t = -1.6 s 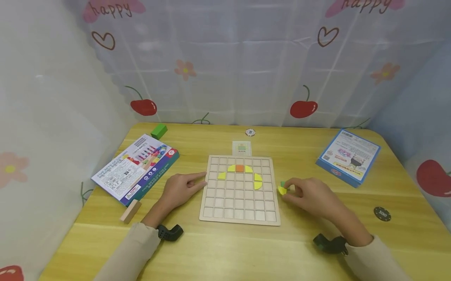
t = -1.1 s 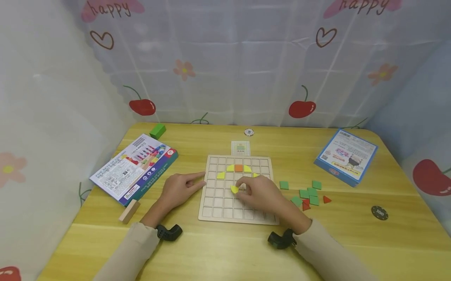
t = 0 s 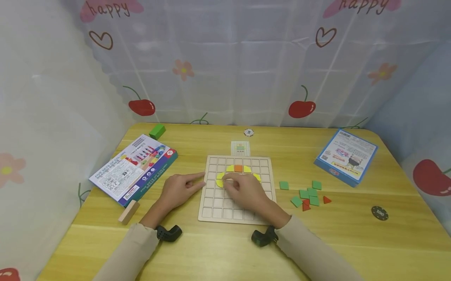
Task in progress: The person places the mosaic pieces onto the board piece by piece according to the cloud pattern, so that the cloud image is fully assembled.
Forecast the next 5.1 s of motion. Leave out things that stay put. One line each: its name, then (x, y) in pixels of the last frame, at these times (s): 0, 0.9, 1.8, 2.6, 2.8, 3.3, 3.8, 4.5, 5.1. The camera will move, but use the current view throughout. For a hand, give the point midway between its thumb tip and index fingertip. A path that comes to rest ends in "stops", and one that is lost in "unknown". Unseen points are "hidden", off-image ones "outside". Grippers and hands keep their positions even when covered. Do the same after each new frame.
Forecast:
green square tile: (284, 185) (284, 185) (284, 184) (233, 178) (230, 174) (229, 175) (232, 177) stops
right hand: (225, 182) (288, 186) (288, 185) (236, 179) (233, 174) (232, 175) (243, 179) (306, 200) (295, 201)

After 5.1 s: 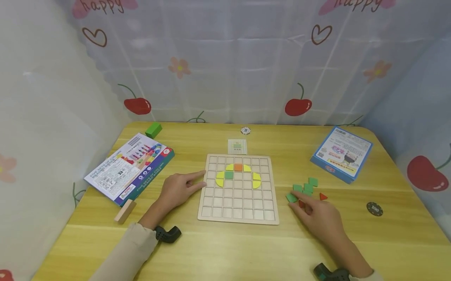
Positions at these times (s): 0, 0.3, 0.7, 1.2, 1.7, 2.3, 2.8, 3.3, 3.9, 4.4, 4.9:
green square tile: (291, 198) (291, 198) (287, 194) (243, 178) (239, 175) stops
green square tile: (307, 196) (307, 196) (307, 196) (307, 196) (307, 196) (307, 196) (307, 196) (307, 196) (307, 195) (307, 196) (291, 192)
right hand: (292, 198) (291, 199) (286, 195) (243, 179) (238, 175) (239, 176) (279, 172) (313, 185) (311, 196) (311, 197) (294, 193)

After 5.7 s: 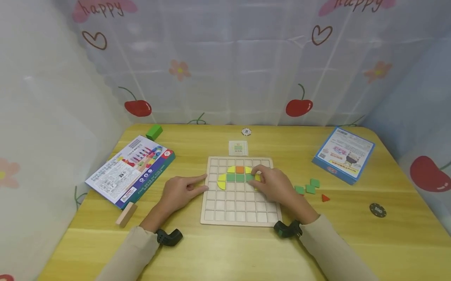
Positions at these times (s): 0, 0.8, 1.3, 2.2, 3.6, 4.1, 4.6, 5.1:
green square tile: (300, 190) (299, 190) (299, 190) (298, 190) (249, 186) stops
right hand: (252, 179) (283, 181) (303, 191) (302, 191) (253, 187) (269, 186) (311, 190) (313, 189)

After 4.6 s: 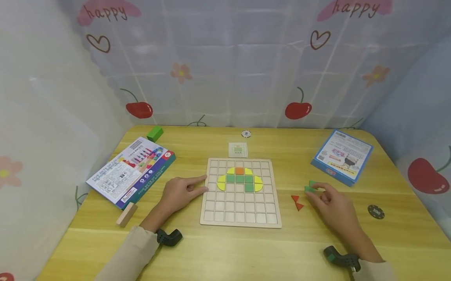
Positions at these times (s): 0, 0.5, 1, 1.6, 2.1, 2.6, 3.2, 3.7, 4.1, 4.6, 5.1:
green square tile: (309, 189) (309, 189) (309, 189) (311, 191) (265, 190) (241, 186) stops
green square tile: (313, 183) (313, 183) (313, 183) (313, 183) (313, 183) (313, 183) (313, 183) (314, 183) (314, 183) (313, 183) (284, 182)
right hand: (310, 191) (312, 191) (312, 191) (314, 190) (268, 191) (243, 188) (245, 188) (295, 180) (319, 183) (317, 183) (288, 183)

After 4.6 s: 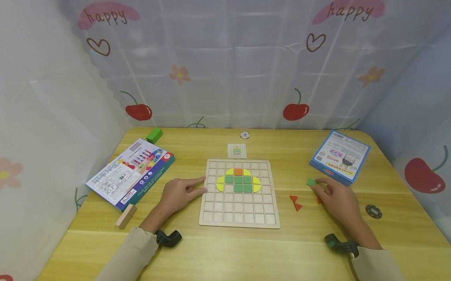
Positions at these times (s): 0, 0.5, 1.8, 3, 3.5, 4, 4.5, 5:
green square tile: (311, 183) (282, 182) (228, 188) stops
red triangle tile: (294, 198) (294, 198) (294, 198) (293, 197) (293, 194) (242, 199) (229, 198) (228, 198)
right hand: (315, 183) (287, 183) (232, 190) (296, 198) (294, 196) (245, 200) (229, 198) (234, 195)

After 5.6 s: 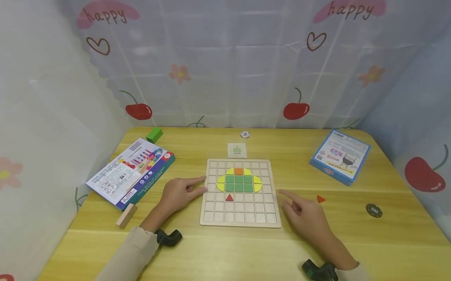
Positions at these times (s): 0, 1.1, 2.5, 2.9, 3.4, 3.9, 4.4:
red triangle tile: hidden (297, 200) (238, 198) stops
right hand: (282, 197) (296, 200) (239, 197) (246, 194) (309, 192) (321, 198) unknown

